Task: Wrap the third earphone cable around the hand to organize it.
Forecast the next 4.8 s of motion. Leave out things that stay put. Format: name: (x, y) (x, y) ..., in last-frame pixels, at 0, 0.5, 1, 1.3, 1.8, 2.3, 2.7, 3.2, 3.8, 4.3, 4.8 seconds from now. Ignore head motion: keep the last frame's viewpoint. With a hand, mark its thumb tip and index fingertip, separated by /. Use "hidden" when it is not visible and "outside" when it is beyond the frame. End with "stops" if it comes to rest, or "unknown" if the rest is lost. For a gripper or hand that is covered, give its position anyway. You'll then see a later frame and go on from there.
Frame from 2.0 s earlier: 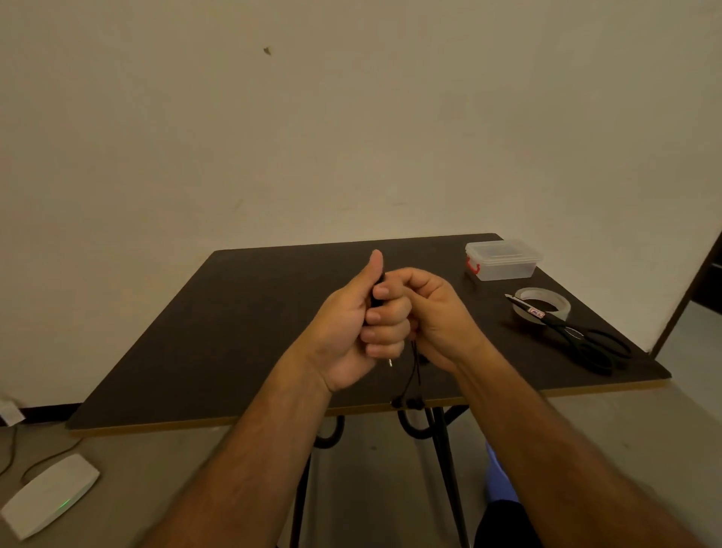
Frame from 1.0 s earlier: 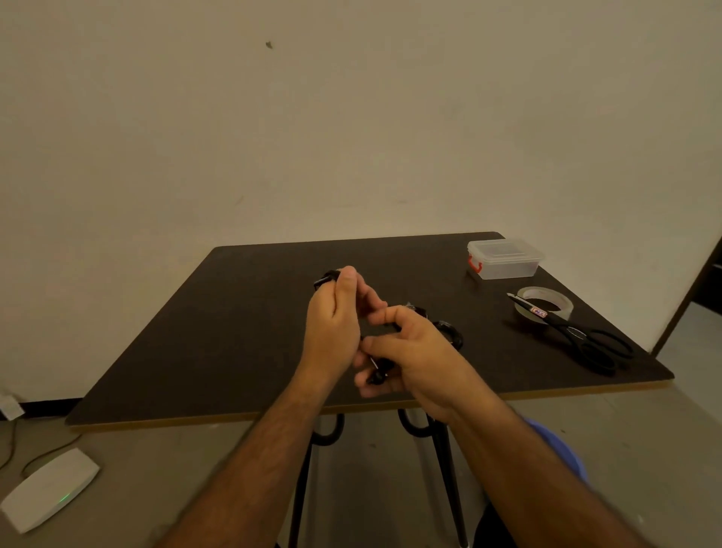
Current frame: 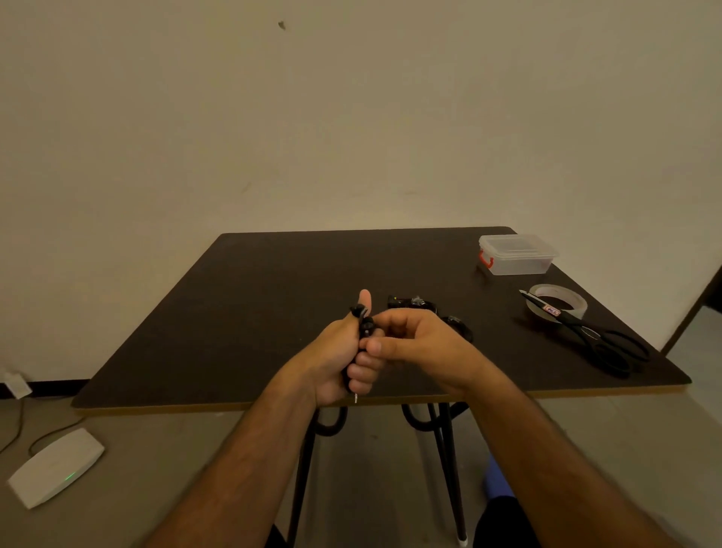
black earphone cable: (362, 334) (367, 338) (364, 345) (358, 347) (349, 350) (343, 350) (346, 349) (343, 343) (342, 338) (334, 337) (332, 340)
left hand: (373, 291)/(367, 346) (378, 291)/(366, 344) (364, 290)/(365, 338) (354, 293)/(361, 334) (343, 303)/(351, 340) (334, 319)/(340, 344) (334, 317)/(339, 341) (340, 328)/(351, 338) (336, 324)/(341, 331) (321, 327)/(332, 337) (317, 332)/(323, 333)
right hand: (368, 345)/(357, 331) (377, 340)/(371, 331) (367, 338)/(362, 333) (362, 335)/(353, 327) (350, 334)/(342, 334) (346, 344)/(342, 339) (344, 337)/(342, 334) (346, 335)/(343, 328) (349, 328)/(341, 324) (343, 327)/(336, 330) (341, 333)/(339, 338)

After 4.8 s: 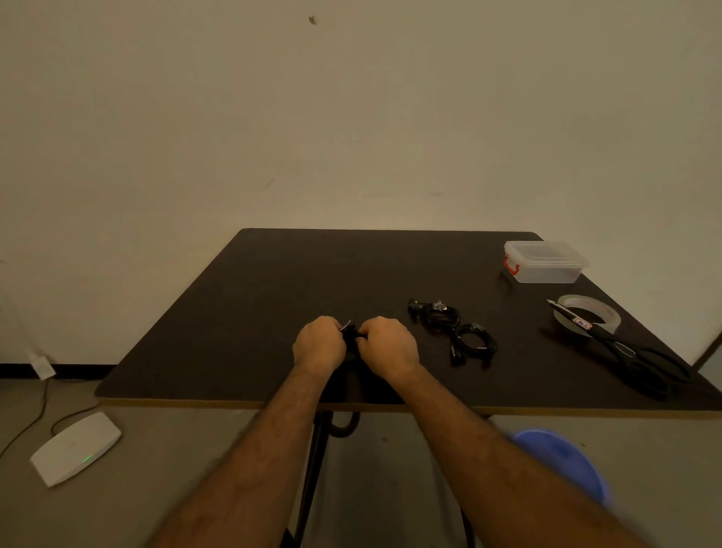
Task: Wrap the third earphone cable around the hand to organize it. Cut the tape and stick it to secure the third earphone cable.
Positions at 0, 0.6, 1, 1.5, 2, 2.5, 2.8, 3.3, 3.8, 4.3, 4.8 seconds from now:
black-handled scissors: (617, 345) (617, 345) (617, 345) (617, 345) (617, 345) (617, 345) (617, 345) (614, 341) (629, 315) (589, 303) (581, 303)
left hand: (337, 334)/(342, 334) (335, 328)/(336, 328) (332, 330)/(329, 332) (327, 325)/(329, 332) (326, 316)/(324, 317) (442, 287)/(442, 286) (543, 315)/(534, 303) (563, 324)/(528, 281) (572, 321)/(546, 294) (576, 322)/(572, 313) (569, 323)/(570, 321)
right hand: (361, 336)/(358, 340) (356, 338)/(361, 341) (354, 338)/(358, 339) (355, 334)/(358, 336) (363, 326)/(366, 322) (522, 300)/(516, 291) (656, 341)/(648, 328) (637, 364)/(634, 339) (641, 348)/(642, 324) (607, 334)/(607, 301) (595, 330)/(598, 307)

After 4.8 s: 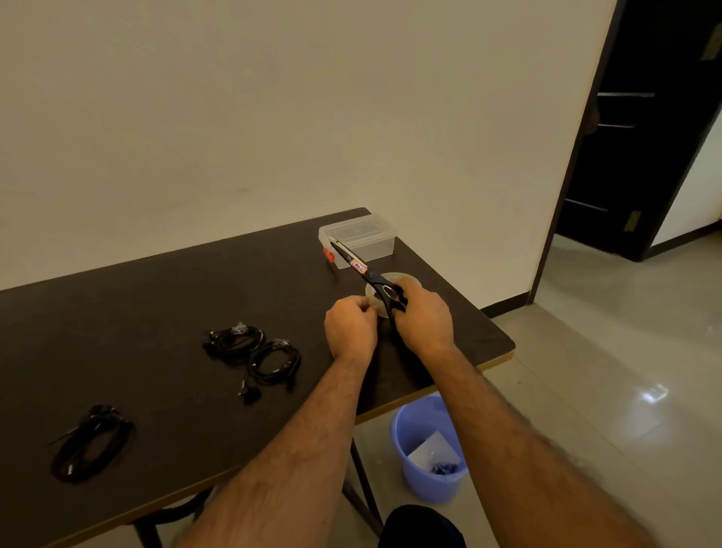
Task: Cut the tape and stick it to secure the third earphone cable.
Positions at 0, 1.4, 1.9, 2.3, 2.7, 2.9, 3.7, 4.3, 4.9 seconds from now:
black-handled scissors: (376, 281) (283, 297) (239, 318) (222, 324) (219, 331) (225, 331) (235, 315) (211, 326) (346, 295)
roll of clear tape: (390, 294) (272, 303) (227, 326) (213, 334) (207, 335) (211, 339) (207, 341) (173, 364) (346, 324)
left hand: (372, 305)/(375, 302) (252, 297)/(267, 298) (206, 330)/(222, 321) (202, 352)/(228, 320) (182, 333)/(223, 316) (192, 343)/(222, 327) (182, 332)/(189, 319) (161, 345)/(153, 352) (302, 339)/(294, 350)
right hand: (394, 306)/(393, 281) (292, 339)/(289, 296) (262, 365)/(251, 316) (249, 369)/(232, 325) (249, 371)/(235, 325) (254, 374)/(241, 329) (257, 372)/(245, 318) (231, 383)/(215, 334) (359, 321)/(367, 309)

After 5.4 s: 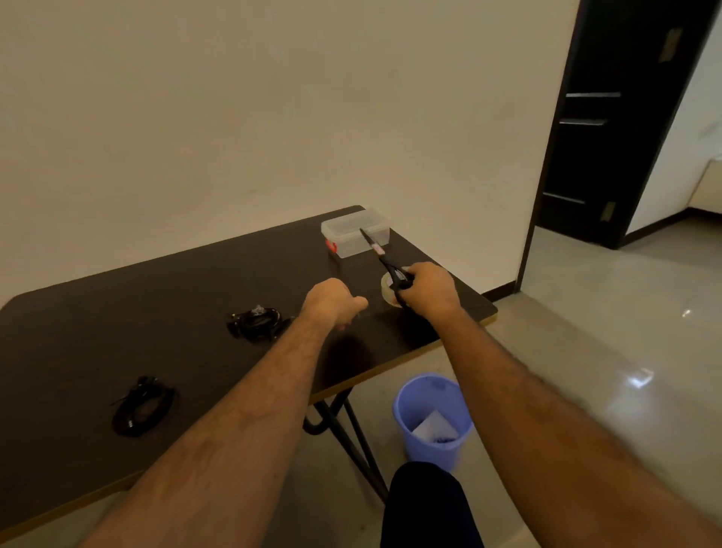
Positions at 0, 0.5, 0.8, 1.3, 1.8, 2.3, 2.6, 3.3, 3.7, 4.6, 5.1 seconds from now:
black-handled scissors: (391, 268) (430, 321) (416, 337) (406, 325) (405, 326) (410, 325) (402, 313) stops
cut strip of clear tape: hidden hidden hidden hidden (366, 300) (364, 300) (358, 290) (349, 287) (339, 301) (65, 316) (123, 333)
left hand: (361, 300)/(355, 314) (363, 305)/(369, 311) (363, 306)/(369, 311) (362, 305)/(367, 310) (357, 302)/(363, 311) (352, 295)/(350, 307) (350, 293)/(346, 304) (344, 292)/(347, 301) (335, 295)/(343, 300) (46, 349)/(51, 359) (107, 363)/(119, 362)
right hand: (397, 291)/(403, 284) (437, 303)/(420, 347) (426, 317)/(405, 368) (409, 309)/(393, 351) (402, 321)/(401, 347) (397, 332)/(413, 340) (404, 329)/(420, 320) (412, 312)/(426, 297) (371, 275)/(372, 282) (89, 310)/(86, 317) (132, 319)/(140, 318)

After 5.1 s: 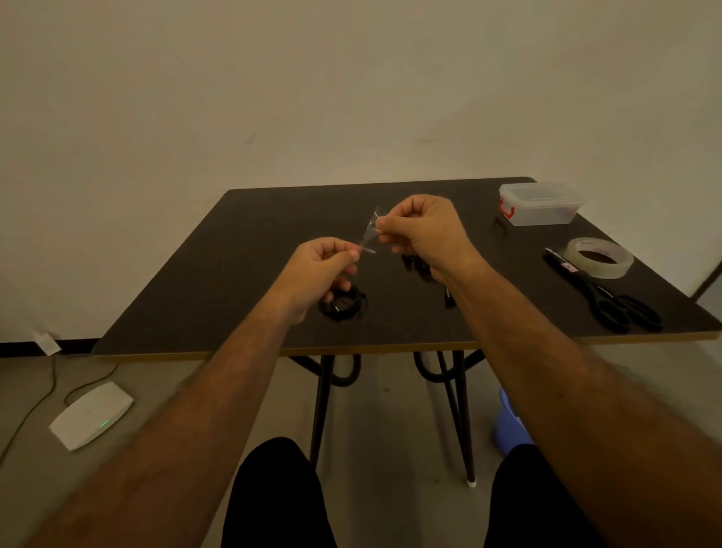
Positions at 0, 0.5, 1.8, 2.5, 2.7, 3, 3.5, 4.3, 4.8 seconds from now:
black earphone cable: (343, 303) (346, 299) (368, 292) (386, 257) (388, 254) (393, 250) (389, 250) (391, 256) (400, 254)
cut strip of clear tape: (370, 232) (399, 238) (365, 233) (398, 200) (398, 201) (398, 199) (400, 203) (417, 204) (399, 215)
left hand: (354, 252)/(358, 255) (348, 313)/(357, 295) (376, 256)/(378, 278) (366, 219)/(399, 229) (376, 224)/(401, 234) (391, 241)/(403, 245) (370, 233)/(390, 246) (378, 220)/(392, 243) (394, 215)/(412, 234)
right hand: (381, 222)/(387, 223) (407, 230)/(413, 231) (375, 215)/(380, 220) (408, 179)/(412, 185) (410, 179)/(413, 184) (409, 177)/(413, 181) (413, 180)/(418, 183) (418, 201)/(428, 192) (403, 220)/(407, 211)

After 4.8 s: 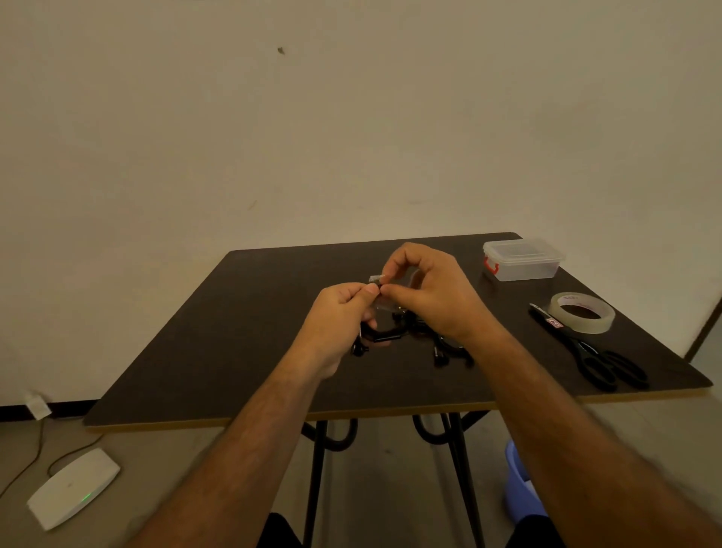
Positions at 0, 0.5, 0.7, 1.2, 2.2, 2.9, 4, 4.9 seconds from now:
black earphone cable: (381, 320) (380, 322) (380, 321) (380, 321) (379, 318) (365, 321) (361, 328) (379, 331)
cut strip of clear tape: (378, 285) (374, 286) (373, 285) (375, 286) (385, 298) (368, 300) (366, 308) (381, 308)
left hand: (374, 284)/(390, 302) (369, 279)/(381, 308) (368, 283)/(377, 310) (377, 294)/(377, 300) (375, 302)/(379, 285) (368, 299)/(367, 309) (364, 303)/(371, 311) (375, 293)/(378, 311)
right hand: (382, 289)/(385, 281) (381, 291)/(384, 281) (382, 288)/(383, 281) (380, 287)/(386, 281) (383, 295)/(381, 302) (375, 313)/(372, 292) (366, 319)/(360, 300) (381, 298)/(386, 310)

